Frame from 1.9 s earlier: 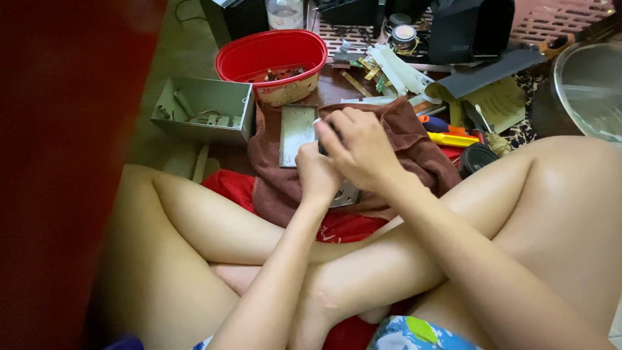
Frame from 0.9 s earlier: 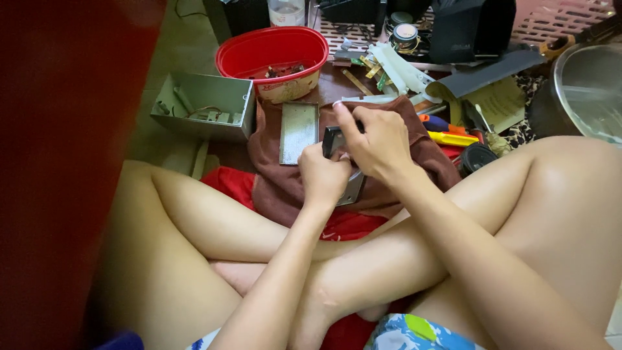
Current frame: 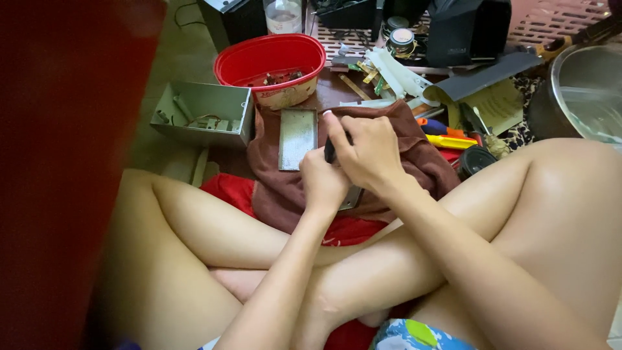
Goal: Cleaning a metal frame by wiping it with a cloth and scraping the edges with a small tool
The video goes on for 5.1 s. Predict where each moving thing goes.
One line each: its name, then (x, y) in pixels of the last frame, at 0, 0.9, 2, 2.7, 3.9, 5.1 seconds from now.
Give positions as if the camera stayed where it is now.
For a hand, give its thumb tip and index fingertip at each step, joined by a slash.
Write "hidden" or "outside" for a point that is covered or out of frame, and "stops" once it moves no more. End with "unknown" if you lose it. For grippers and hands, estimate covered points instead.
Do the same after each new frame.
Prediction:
grey frame with black rim and round cutout: (345, 170) (340, 186) (345, 172) (347, 168) (355, 171) (347, 146)
left hand: (341, 160)/(345, 170) (333, 156)/(337, 163) (336, 150)/(336, 165) (338, 158)/(339, 166) (350, 159)/(352, 165) (346, 161)/(331, 145)
right hand: (323, 118)/(345, 144) (303, 145)/(308, 132) (332, 134)/(321, 123) (331, 149)/(327, 124) (334, 147)/(325, 126) (356, 107)/(356, 91)

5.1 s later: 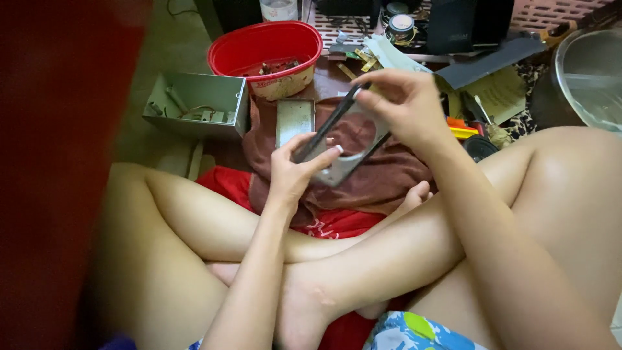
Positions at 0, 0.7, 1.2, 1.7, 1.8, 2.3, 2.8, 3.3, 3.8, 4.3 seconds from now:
grey frame with black rim and round cutout: (342, 136) (329, 141) (341, 160) (347, 174) (346, 174) (347, 171) (347, 175) (354, 173) (347, 172) (348, 173)
small folded piece of dark sandpaper: hidden (369, 98) (369, 130) (336, 155) (335, 155) (368, 148) (336, 154) (339, 152) (341, 151) (351, 149)
left hand: (342, 152)/(326, 135) (329, 147)/(323, 137) (345, 164)/(344, 156) (355, 183)/(344, 172) (357, 183)/(344, 171) (352, 183)/(339, 171) (361, 188)/(347, 173) (353, 186)/(346, 172) (359, 184)/(346, 175) (359, 183)/(346, 171)
right hand: (351, 95)/(350, 79) (348, 99)/(355, 86) (350, 141)/(341, 133) (325, 167)/(322, 157) (326, 170)/(322, 159) (362, 164)/(359, 151) (331, 167)/(329, 159) (302, 172)/(307, 158) (332, 160)/(332, 155) (342, 161)/(337, 150)

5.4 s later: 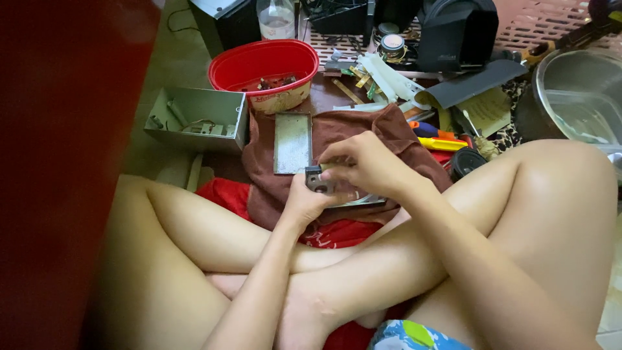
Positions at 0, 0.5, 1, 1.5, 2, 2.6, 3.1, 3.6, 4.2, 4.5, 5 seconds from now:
small folded piece of dark sandpaper: (335, 166) (361, 156) (337, 164) (365, 147) (366, 149) (332, 167) (358, 155) (338, 164) (334, 168) (334, 166) (351, 156)
left hand: (359, 198)/(343, 187) (354, 188)/(338, 180) (360, 194)/(346, 181) (346, 184)/(333, 178) (348, 185)/(333, 179) (357, 198)/(343, 185) (351, 185)/(337, 181) (355, 194)/(341, 183) (356, 198)/(343, 186) (361, 196)/(345, 182) (354, 187)/(338, 178)
right hand: (326, 176)/(319, 167) (353, 166)/(349, 156) (327, 175)/(321, 165) (356, 159)/(352, 147) (354, 159)/(350, 148) (322, 177)/(318, 168) (350, 166)/(347, 155) (328, 177)/(326, 166) (324, 179)/(320, 170) (324, 177)/(319, 167) (339, 168)/(335, 158)

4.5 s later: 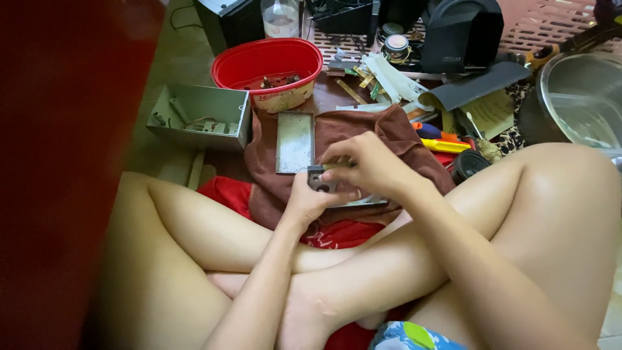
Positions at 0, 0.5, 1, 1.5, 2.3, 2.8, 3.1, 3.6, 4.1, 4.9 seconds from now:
grey frame with black rim and round cutout: (346, 186) (343, 180) (346, 185) (340, 177) (325, 155) (326, 157) (327, 161) (328, 162) (364, 101) (320, 162)
small folded piece of dark sandpaper: (337, 165) (355, 155) (339, 165) (366, 147) (360, 107) hidden hidden hidden hidden (329, 182)
left hand: (364, 195)/(348, 182) (357, 187)/(341, 178) (359, 196)/(347, 180) (350, 181)/(335, 177) (319, 162)/(310, 163) (315, 160)/(311, 165) (314, 157)/(307, 164) (317, 158)/(314, 160) (271, 145)/(312, 144) (286, 148)/(345, 157)
right hand: (327, 176)/(322, 166) (342, 167)/(338, 157) (328, 177)/(326, 167) (356, 160)/(353, 147) (357, 120)/(363, 107) (354, 126)/(352, 123) (356, 138)/(354, 134) (351, 163)/(342, 133) (377, 104)/(391, 74) (326, 195)/(318, 173)

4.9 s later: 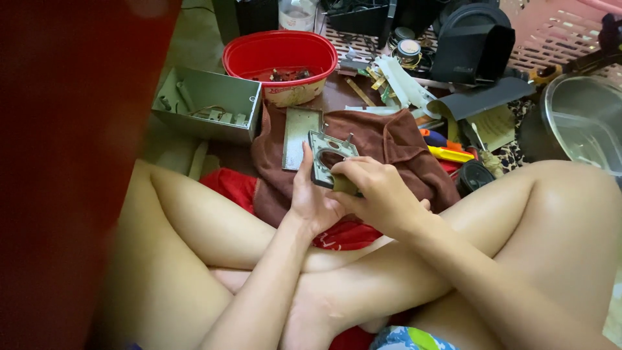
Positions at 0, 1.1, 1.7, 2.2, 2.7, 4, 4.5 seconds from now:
grey frame with black rim and round cutout: (334, 161) (340, 159) (348, 158) (352, 159) (357, 162) (339, 153) (345, 157)
small folded piece of dark sandpaper: (343, 183) (359, 157) (350, 161) (346, 163) (359, 161) (345, 154) (349, 163)
left hand: (302, 144)/(359, 158) (316, 141)/(359, 157) (345, 159)/(365, 162) (352, 163)/(366, 174) (364, 168)/(373, 171) (329, 145)/(356, 149) (342, 151)/(364, 155)
right hand: (338, 196)/(332, 173) (365, 146)/(372, 140) (348, 168)/(351, 168) (349, 168)/(356, 175) (363, 148)/(364, 159) (348, 151)/(347, 156) (355, 160)/(353, 166)

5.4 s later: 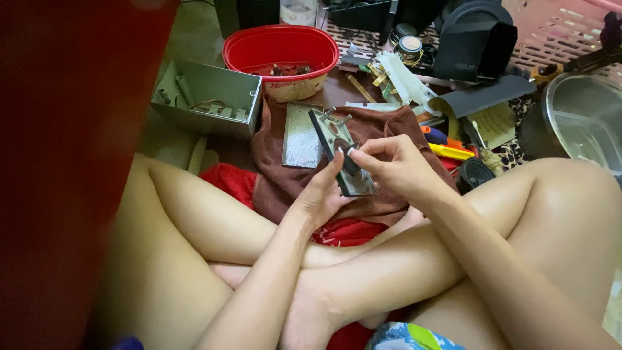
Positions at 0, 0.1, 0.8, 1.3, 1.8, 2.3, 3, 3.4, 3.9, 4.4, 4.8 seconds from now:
grey frame with black rim and round cutout: (342, 154) (345, 153) (344, 157) (355, 153) (353, 162) (348, 158) (352, 160) (348, 157) (342, 151) (343, 150) (352, 155)
small folded piece of dark sandpaper: (351, 161) (353, 166) (351, 162) (364, 153) (364, 154) (352, 154) (349, 152) (344, 163) (351, 167) (348, 161) (355, 151)
left hand: (344, 148)/(361, 148) (335, 143)/(362, 150) (359, 161)/(361, 154) (389, 211)/(352, 139) (391, 204)/(350, 124) (379, 193)/(340, 127) (389, 204)/(349, 131) (375, 184)/(357, 157) (326, 142)/(362, 152) (336, 143)/(359, 145) (351, 154)/(368, 155)
right hand: (350, 154)/(350, 163) (350, 163)/(351, 171) (356, 161)/(353, 168) (372, 147)/(374, 150) (370, 148)/(379, 150) (358, 149)/(353, 153) (359, 141)/(356, 148) (357, 162)/(362, 174) (358, 167)/(370, 181) (352, 168)/(347, 156) (356, 147)/(348, 137)

